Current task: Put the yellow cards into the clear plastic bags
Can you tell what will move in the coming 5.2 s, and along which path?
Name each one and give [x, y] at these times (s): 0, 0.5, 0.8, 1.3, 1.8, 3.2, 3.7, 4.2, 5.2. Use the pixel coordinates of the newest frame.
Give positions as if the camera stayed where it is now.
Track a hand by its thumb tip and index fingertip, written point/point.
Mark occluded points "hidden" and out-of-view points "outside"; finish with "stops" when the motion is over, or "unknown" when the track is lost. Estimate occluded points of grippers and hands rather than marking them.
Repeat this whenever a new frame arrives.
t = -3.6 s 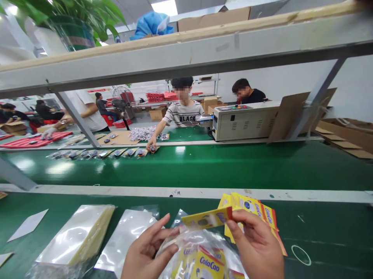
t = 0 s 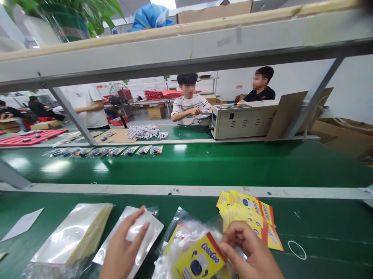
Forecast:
yellow ColaCao card: [199, 260] [211, 267] [211, 267] [211, 267] hidden hidden hidden hidden hidden
clear plastic bag: [195, 254] [207, 259] [207, 259] hidden hidden hidden hidden hidden hidden
yellow ColaCao card: hidden hidden hidden [239, 218] [207, 256] outside hidden hidden hidden
clear plastic bag: [128, 240] [128, 241] [119, 236] [186, 250] [202, 263] outside hidden hidden hidden
yellow ColaCao card: hidden hidden hidden hidden hidden [249, 225] [249, 225] [250, 225] [258, 221]
clear plastic bag: hidden hidden hidden [129, 239] [129, 239] [129, 239] [129, 239] [130, 237] [131, 231]
left hand: [146, 222]/[143, 211] [120, 218]/[117, 225] [109, 220]/[116, 217] [177, 251]/[178, 239] [181, 265]/[182, 244] outside/[203, 271] [142, 239]/[145, 231] unknown

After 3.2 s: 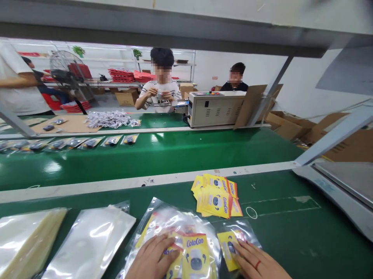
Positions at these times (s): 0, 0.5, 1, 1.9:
yellow ColaCao card: [219, 203] [219, 203] [220, 203] [226, 199]
left hand: outside/[177, 254] [106, 243]/[111, 232] unknown

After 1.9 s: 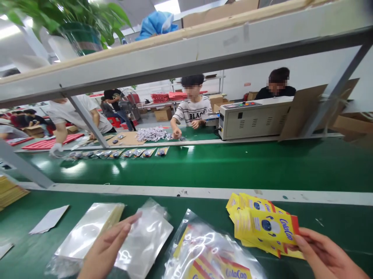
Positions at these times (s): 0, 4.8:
left hand: [134, 223]/[139, 220] [167, 237]/[170, 235]
right hand: [291, 235]/[290, 231] [245, 226]/[247, 215]

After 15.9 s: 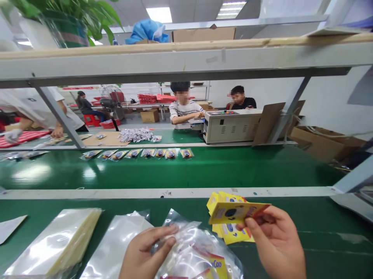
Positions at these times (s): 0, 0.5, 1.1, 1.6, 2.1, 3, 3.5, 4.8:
yellow ColaCao card: [238, 212] [198, 229] [179, 244] hidden hidden hidden hidden hidden
yellow ColaCao card: hidden hidden hidden [236, 226] [239, 230] [196, 230] hidden hidden
clear plastic bag: [117, 246] [117, 246] [117, 246] [126, 235] [134, 226] [189, 250] [180, 252] hidden
left hand: [173, 238]/[176, 231] [172, 244]/[176, 231] [154, 240]/[161, 222] unknown
right hand: [251, 218]/[259, 212] [223, 229]/[216, 227] [199, 234]/[196, 237] [240, 230]/[250, 237] [249, 229]/[252, 236] [226, 229]/[224, 228] [184, 266]/[182, 242] [242, 226]/[244, 213]

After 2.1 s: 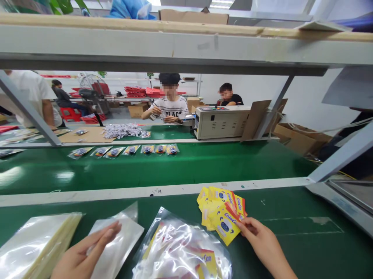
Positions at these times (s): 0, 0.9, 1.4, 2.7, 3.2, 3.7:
yellow ColaCao card: [227, 223] [185, 232] hidden hidden hidden hidden
clear plastic bag: [117, 232] [178, 253] [168, 256] hidden hidden hidden
yellow ColaCao card: hidden hidden [224, 224] [225, 220] [217, 214] [184, 236]
clear plastic bag: hidden [91, 261] [91, 261] hidden [164, 251] [179, 256]
left hand: [119, 232]/[124, 228] [163, 250]/[166, 245] [160, 245]/[165, 243] unknown
right hand: [237, 222]/[239, 229] [215, 228]/[214, 228] [172, 271]/[170, 245] [230, 220]/[232, 207] [236, 211]/[236, 206] [215, 228]/[207, 226]

